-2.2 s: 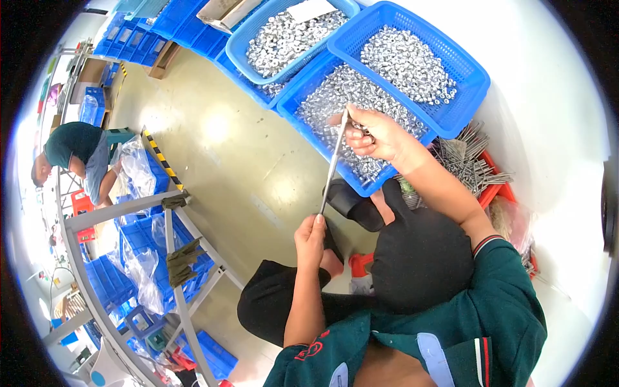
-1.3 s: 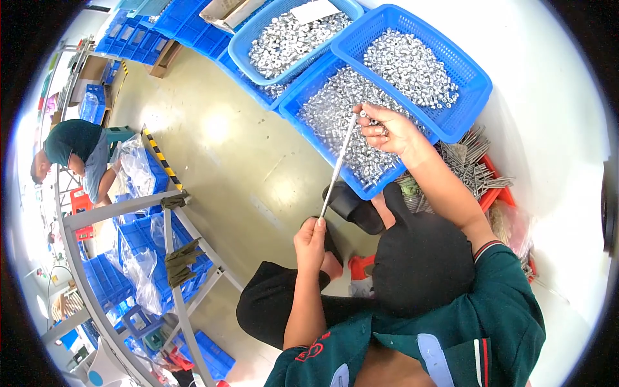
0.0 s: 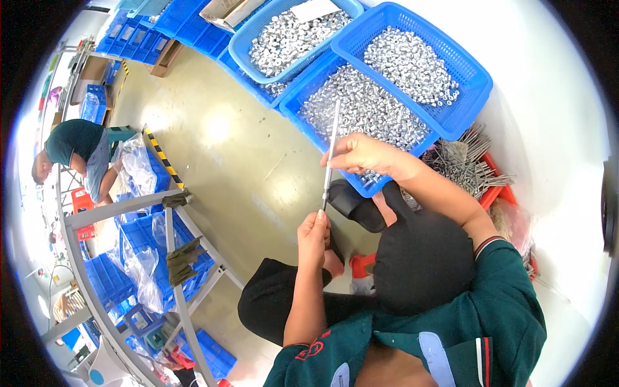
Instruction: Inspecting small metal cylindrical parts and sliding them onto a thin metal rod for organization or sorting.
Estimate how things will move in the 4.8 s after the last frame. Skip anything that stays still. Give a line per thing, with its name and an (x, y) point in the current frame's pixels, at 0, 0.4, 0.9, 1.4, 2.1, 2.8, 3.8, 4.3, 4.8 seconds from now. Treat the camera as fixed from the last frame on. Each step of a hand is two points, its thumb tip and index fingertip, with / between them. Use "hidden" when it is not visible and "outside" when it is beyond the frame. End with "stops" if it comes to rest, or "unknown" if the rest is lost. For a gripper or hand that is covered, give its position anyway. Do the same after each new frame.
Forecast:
thin metal rod: (331, 157) (333, 162) (343, 165) (337, 166) (334, 165) (337, 168) (333, 163) (339, 170) (335, 166)
right hand: (334, 158)/(327, 160) (361, 112)/(351, 115) (365, 106)/(358, 112) (352, 112)/(345, 123) (360, 106)/(350, 111) (355, 109)/(349, 121) (364, 105)/(357, 114) (354, 111)/(353, 121) (357, 103)/(342, 118)

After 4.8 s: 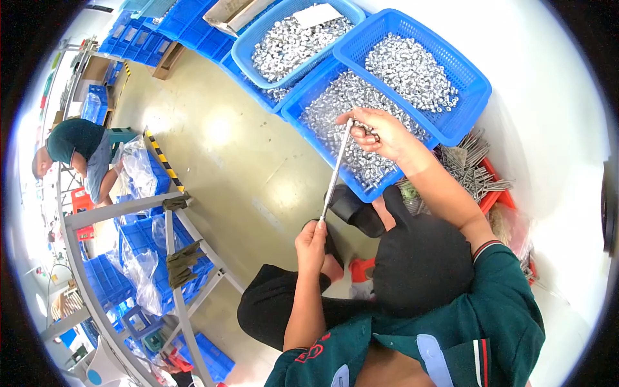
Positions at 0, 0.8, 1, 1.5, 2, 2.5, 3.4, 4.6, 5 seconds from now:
right hand: (358, 109)/(343, 124) (352, 124)/(344, 141) (339, 155)/(333, 165) (361, 113)/(354, 119) (346, 125)/(343, 129) (356, 124)/(349, 128) (351, 119)/(339, 136) (354, 120)/(356, 124) (354, 118)/(351, 124)

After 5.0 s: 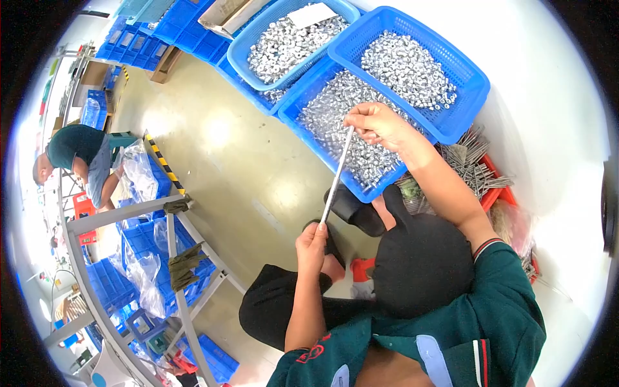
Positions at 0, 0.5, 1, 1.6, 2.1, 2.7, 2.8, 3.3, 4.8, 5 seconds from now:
right hand: (350, 118)/(347, 124) (333, 145)/(335, 149) (357, 118)/(348, 122) (361, 116)/(352, 119) (354, 118)/(352, 124) (338, 148)/(334, 154) (344, 139)/(337, 144) (363, 109)/(353, 116) (358, 113)/(347, 123) (354, 118)/(346, 125)

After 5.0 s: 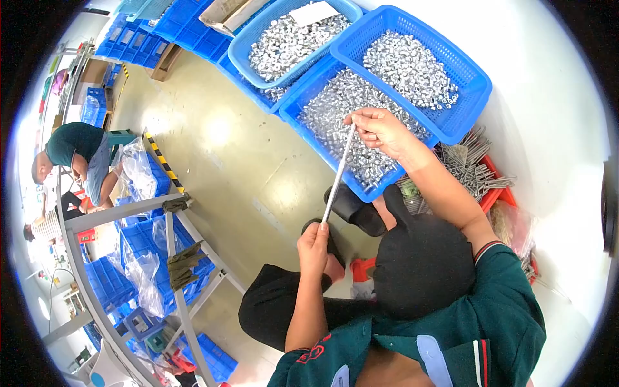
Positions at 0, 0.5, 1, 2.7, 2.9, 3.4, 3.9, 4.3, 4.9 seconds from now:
thin metal rod: (339, 173) (326, 167) (334, 169) (333, 170) (341, 171) (332, 169) (334, 172) (337, 172) (343, 172)
right hand: (356, 117)/(348, 124) (343, 147)/(338, 151) (361, 115)/(355, 120) (354, 125)/(344, 128) (362, 115)/(354, 117) (339, 152)/(336, 152) (362, 119)/(352, 117) (367, 115)/(358, 116) (363, 113)/(354, 122)

